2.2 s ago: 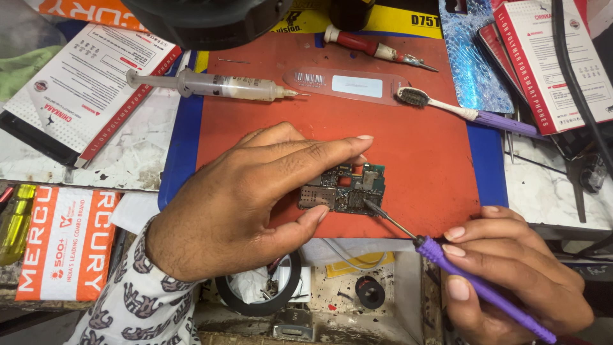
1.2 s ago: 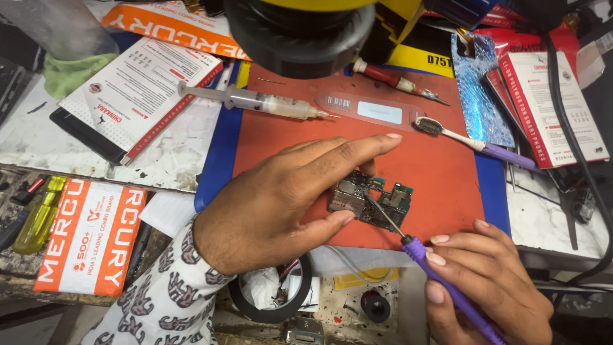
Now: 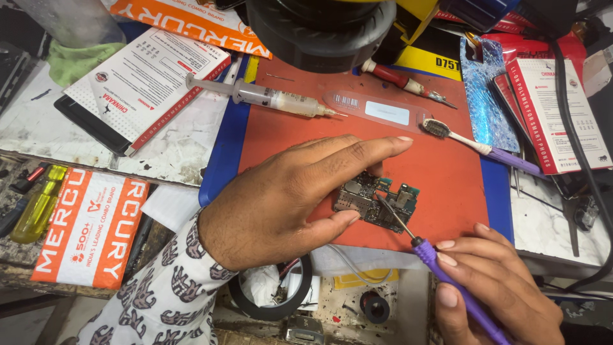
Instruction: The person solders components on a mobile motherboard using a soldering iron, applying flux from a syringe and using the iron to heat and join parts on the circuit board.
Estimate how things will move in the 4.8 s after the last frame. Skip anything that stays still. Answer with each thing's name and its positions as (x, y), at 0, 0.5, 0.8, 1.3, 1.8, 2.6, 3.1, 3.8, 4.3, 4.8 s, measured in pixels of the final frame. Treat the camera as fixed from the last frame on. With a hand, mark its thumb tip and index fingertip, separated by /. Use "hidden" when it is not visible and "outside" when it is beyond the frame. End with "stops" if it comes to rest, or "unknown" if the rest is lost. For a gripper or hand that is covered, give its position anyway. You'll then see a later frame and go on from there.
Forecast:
purple-handled blade tool: (443, 274) (444, 274) (445, 273) (443, 274) (448, 277) (450, 274) (453, 274) (511, 265) (493, 287) (471, 265)
left hand: (352, 215)/(405, 136) (354, 216)/(404, 141) (354, 217)/(406, 140) (351, 217)/(402, 141) (357, 222)/(397, 144) (364, 220)/(402, 140) (364, 223)/(404, 142) (366, 225)/(386, 139) (364, 254)/(377, 160) (369, 249)/(365, 180)
right hand: (441, 280)/(446, 257) (442, 277)/(447, 254) (444, 276)/(447, 255) (443, 279)/(447, 256) (443, 278)/(449, 256) (446, 276)/(451, 253) (448, 275)/(454, 252) (520, 289)/(516, 257) (470, 268)/(496, 254) (449, 256)/(454, 239)

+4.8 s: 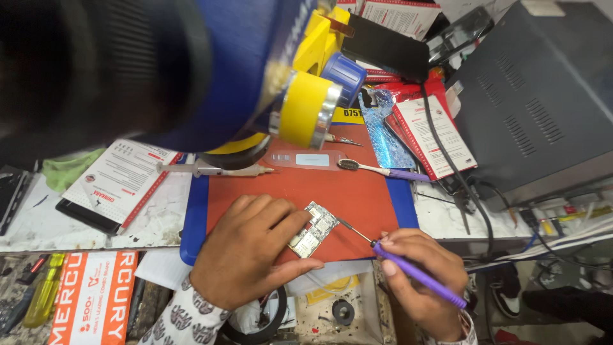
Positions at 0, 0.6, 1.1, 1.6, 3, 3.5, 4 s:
purple-handled blade tool: (400, 263) (416, 237) (410, 245) (405, 240) stops
small phone motherboard: (312, 229) (318, 224) (323, 214) (326, 209) stops
left hand: (317, 268)/(305, 217) (328, 257)/(318, 179) (333, 245)/(310, 180) (332, 250)/(306, 189) (307, 239)/(304, 213) stops
right hand: (385, 260)/(385, 245) (409, 232)/(409, 213) (393, 243)/(392, 223) (389, 241)/(384, 224) stops

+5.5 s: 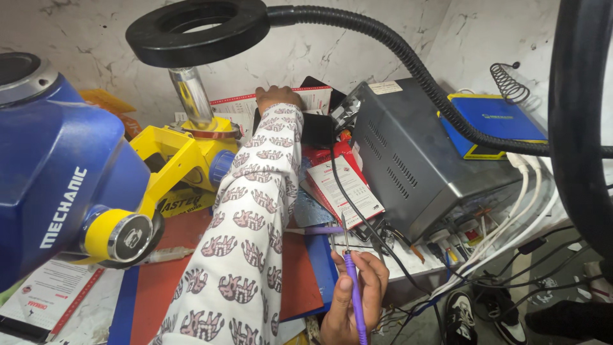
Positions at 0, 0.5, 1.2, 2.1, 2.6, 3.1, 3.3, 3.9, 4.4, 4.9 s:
purple-handled blade tool: (352, 280) (354, 285) (325, 300) (287, 306) (287, 307) (289, 307) (289, 307) (290, 307) (291, 304) (289, 309)
small phone motherboard: hidden hidden (216, 325) (219, 312) (218, 317) stops
left hand: (293, 108)/(289, 104) (320, 137)/(319, 121) (210, 326)/(190, 295) (207, 339)/(200, 302) (205, 335)/(197, 323) (206, 336)/(202, 319) (206, 337)/(202, 320) (206, 336)/(200, 315) (204, 340)/(201, 319) (205, 341)/(202, 322)
right hand: (347, 277)/(354, 254) (348, 280)/(354, 259) (321, 299)/(315, 279) (277, 316)/(269, 305) (277, 314)/(269, 303) (277, 317)/(268, 307) (276, 316)/(269, 306) (279, 317)/(271, 307) (278, 313)/(271, 303) (278, 319)/(270, 309)

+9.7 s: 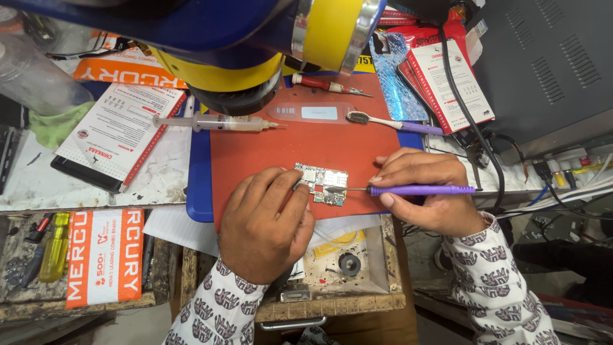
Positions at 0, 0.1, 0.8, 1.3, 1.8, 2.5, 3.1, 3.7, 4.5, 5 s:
purple-handled blade tool: (399, 190) (400, 193) (401, 192) (406, 186) (410, 179) (405, 188) (402, 188) stops
left hand: (305, 208)/(304, 185) (305, 208)/(304, 185) (305, 208)/(304, 185) (333, 216)/(300, 180) (331, 208)/(321, 164) (319, 213)/(308, 148) stops
right hand: (382, 199)/(376, 186) (382, 198)/(376, 186) (384, 199)/(378, 187) (387, 191)/(381, 179) (393, 183)/(387, 172) (388, 196)/(381, 185) (384, 197)/(376, 185) stops

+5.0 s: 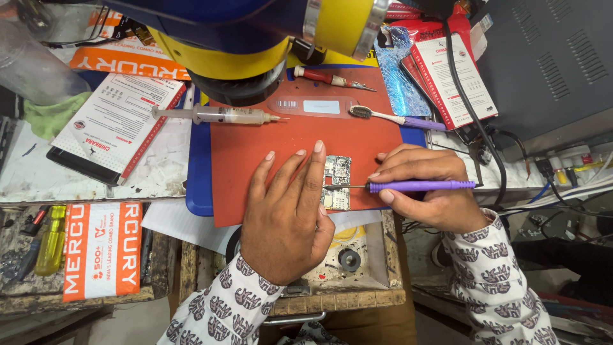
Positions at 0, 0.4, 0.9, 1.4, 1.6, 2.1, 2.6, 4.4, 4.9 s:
left hand: (318, 212)/(315, 144) (319, 211)/(315, 144) (318, 212)/(315, 145) (319, 212)/(315, 144) (318, 212)/(315, 145) (319, 213)/(315, 146) (333, 210)/(313, 144) (339, 208)/(315, 146) (338, 209)/(316, 147)

